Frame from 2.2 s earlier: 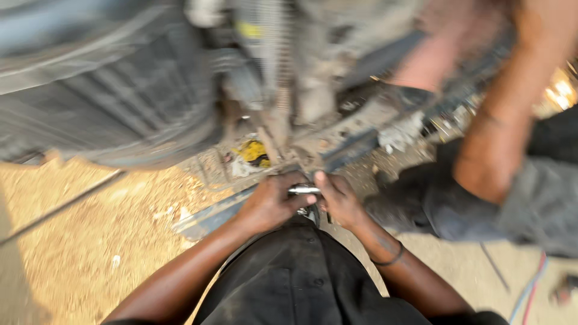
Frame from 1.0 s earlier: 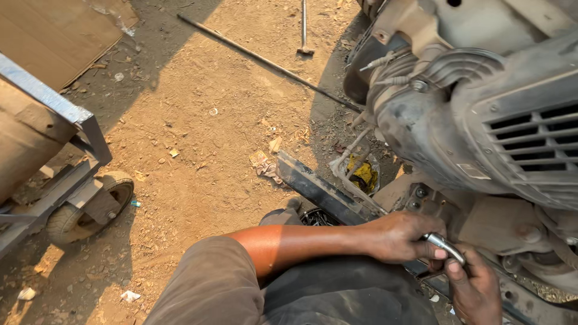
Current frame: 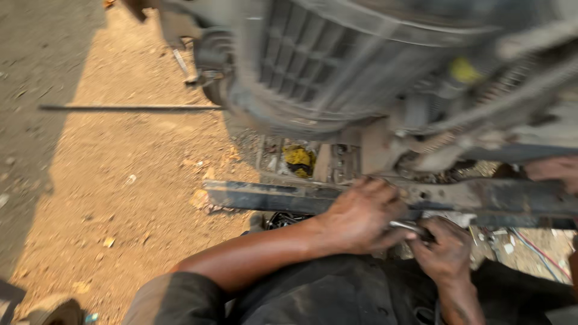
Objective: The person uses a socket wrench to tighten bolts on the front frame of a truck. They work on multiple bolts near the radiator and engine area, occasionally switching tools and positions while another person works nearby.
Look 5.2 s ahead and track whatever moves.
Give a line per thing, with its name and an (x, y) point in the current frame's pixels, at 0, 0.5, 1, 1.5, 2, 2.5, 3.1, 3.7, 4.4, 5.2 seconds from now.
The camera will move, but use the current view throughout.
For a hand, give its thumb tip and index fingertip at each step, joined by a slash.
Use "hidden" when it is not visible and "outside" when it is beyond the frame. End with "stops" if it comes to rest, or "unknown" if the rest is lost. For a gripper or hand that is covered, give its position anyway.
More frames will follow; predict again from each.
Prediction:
chrome L-shaped socket wrench: (412, 227) (496, 242) (496, 228) (547, 189) outside outside (544, 183) (489, 198) (572, 162) (563, 166)
left hand: (412, 239)/(402, 209) (489, 209)/(471, 226) (504, 185)/(490, 196) (506, 162)/(494, 177) (514, 146)/(512, 164) (515, 145)/(510, 166) (538, 177)/(504, 172) (519, 177)/(486, 165) (511, 143)/(511, 162) (516, 142)/(503, 161)
right hand: (409, 230)/(423, 228) (487, 246)/(501, 254) (498, 241)/(494, 233) (570, 206)/outside outside outside (563, 193)/(566, 190) (487, 203)/(487, 206) outside outside

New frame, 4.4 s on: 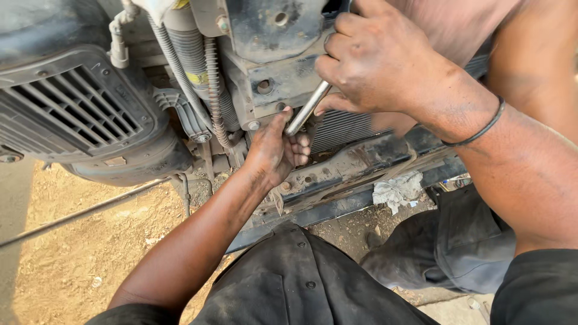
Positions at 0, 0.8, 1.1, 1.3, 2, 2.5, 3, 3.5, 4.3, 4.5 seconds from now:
chrome L-shaped socket wrench: (312, 103) (327, 108) (329, 117) (320, 141) (325, 136) (310, 99) (326, 122) (302, 144) (323, 112) (326, 110)
left hand: (286, 107)/(303, 122) (296, 105)/(303, 124) (301, 111)/(305, 128) (309, 123)/(301, 137) (291, 115)/(300, 128) (284, 103)/(309, 113) (290, 102)/(301, 117) (301, 108)/(303, 126) (281, 101)/(296, 118) (280, 100)/(295, 117)
right hand: (326, 110)/(346, 68) (343, 108)/(368, 80) (338, 115)/(372, 102) (322, 147)/(334, 139) (335, 145)/(359, 130) (324, 104)/(342, 70) (336, 123)/(367, 103) (300, 155)/(303, 165) (343, 116)/(360, 90) (338, 118)/(363, 87)

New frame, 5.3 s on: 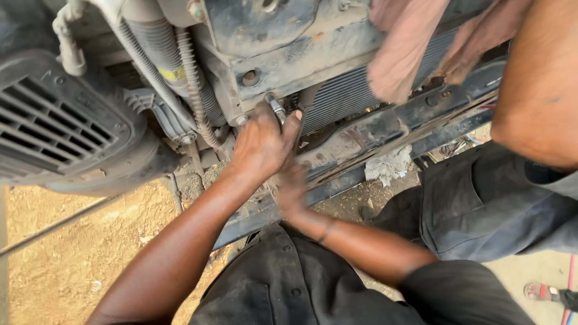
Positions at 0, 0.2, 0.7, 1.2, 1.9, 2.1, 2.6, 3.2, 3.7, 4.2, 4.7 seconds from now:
chrome L-shaped socket wrench: (283, 120) (281, 124) (324, 103) (323, 112) (313, 139) (327, 113) (316, 106) (317, 114) (318, 142) (325, 139) (332, 136)
left hand: (296, 114)/(270, 120) (295, 121)/(279, 127) (279, 100)/(294, 115) (280, 99)/(292, 116) (283, 107)/(291, 120) (282, 101)/(292, 115) (273, 94)/(283, 100) (296, 125)/(282, 112) (324, 122)/(307, 127) (323, 132)/(295, 133) (329, 148)/(313, 144)
right hand: (295, 152)/(285, 151) (276, 165)/(276, 175) (345, 108)/(371, 79) (333, 109)/(367, 94) (315, 152)/(340, 145) (337, 122)/(376, 96) (331, 118)/(362, 78) (326, 127)/(355, 102) (297, 157)/(308, 147) (238, 171)/(241, 179) (324, 133)/(348, 138)

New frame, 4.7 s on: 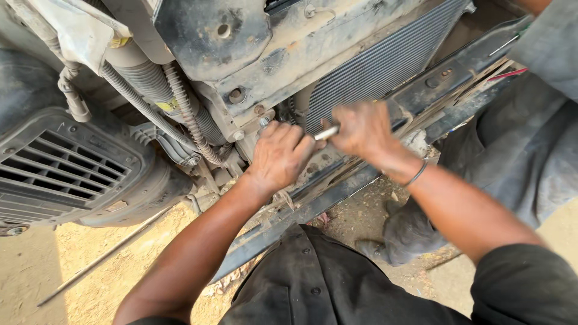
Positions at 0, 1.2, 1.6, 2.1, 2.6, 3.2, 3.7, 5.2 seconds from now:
chrome L-shaped socket wrench: (325, 134) (323, 115) (320, 137) (322, 122) (325, 102) (327, 103) (329, 107) (310, 122)
left hand: (322, 146)/(305, 145) (311, 116)/(297, 125) (311, 125)/(297, 128) (324, 151)/(306, 153) (311, 113)/(299, 120) (313, 111)/(300, 122) (316, 109)/(302, 125) (295, 140)/(277, 124)
right hand: (319, 133)/(344, 133) (336, 115)/(345, 107) (310, 144)/(324, 143) (288, 169)/(290, 175) (329, 83)/(352, 77) (318, 89)/(346, 79) (328, 78)/(350, 90) (327, 79)/(353, 99)

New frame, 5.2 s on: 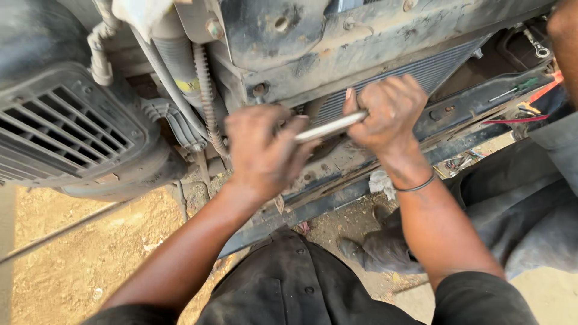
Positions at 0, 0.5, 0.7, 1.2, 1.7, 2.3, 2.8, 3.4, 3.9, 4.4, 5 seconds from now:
chrome L-shaped socket wrench: (328, 128) (316, 99) (305, 87) (302, 114) (298, 111) (310, 116) (279, 118) (297, 137) (313, 96) (320, 104) (313, 117)
left hand: (310, 143)/(298, 124) (263, 116)/(257, 105) (261, 118)/(253, 109) (255, 109)/(253, 99) (256, 111)/(250, 97) (286, 125)/(261, 124) (286, 116)/(264, 128) (279, 120)/(291, 127) (264, 95)/(281, 104) (283, 95)/(292, 106) (308, 110)/(276, 117)
right hand: (351, 90)/(373, 115) (348, 46)/(364, 59) (350, 56)/(361, 40) (322, 103)/(336, 105) (324, 88)/(338, 98) (317, 99)/(340, 110) (263, 166)/(269, 176) (304, 153)/(317, 156) (335, 94)/(352, 75) (331, 77)/(359, 90) (316, 123)/(334, 128)

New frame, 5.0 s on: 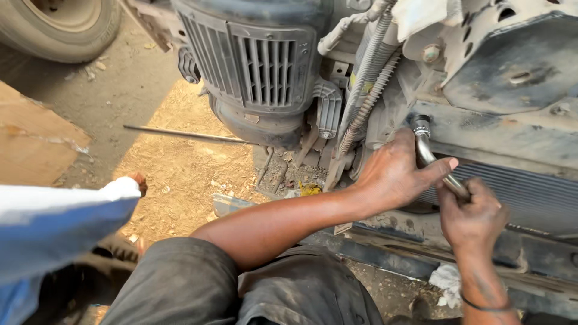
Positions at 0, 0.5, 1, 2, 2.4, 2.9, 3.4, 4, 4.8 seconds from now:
chrome L-shaped socket wrench: (444, 175) (439, 177) (423, 174) (433, 176) (487, 134) (474, 143) (461, 152) (454, 157) (442, 157)
left hand: (454, 167)/(411, 153) (451, 169)/(407, 158) (444, 169)/(401, 149) (448, 191)/(405, 144) (470, 146)/(420, 132) (473, 143)/(424, 126) (468, 145)/(421, 120) (462, 150)/(413, 116) (461, 155)/(403, 130)
right hand: (439, 182)/(455, 198) (429, 201)/(458, 206) (411, 204)/(442, 208) (427, 190)/(451, 205) (498, 157)/(573, 146) (468, 164)/(504, 168) (455, 166)/(470, 173) (444, 173)/(456, 183) (430, 182)/(447, 184)

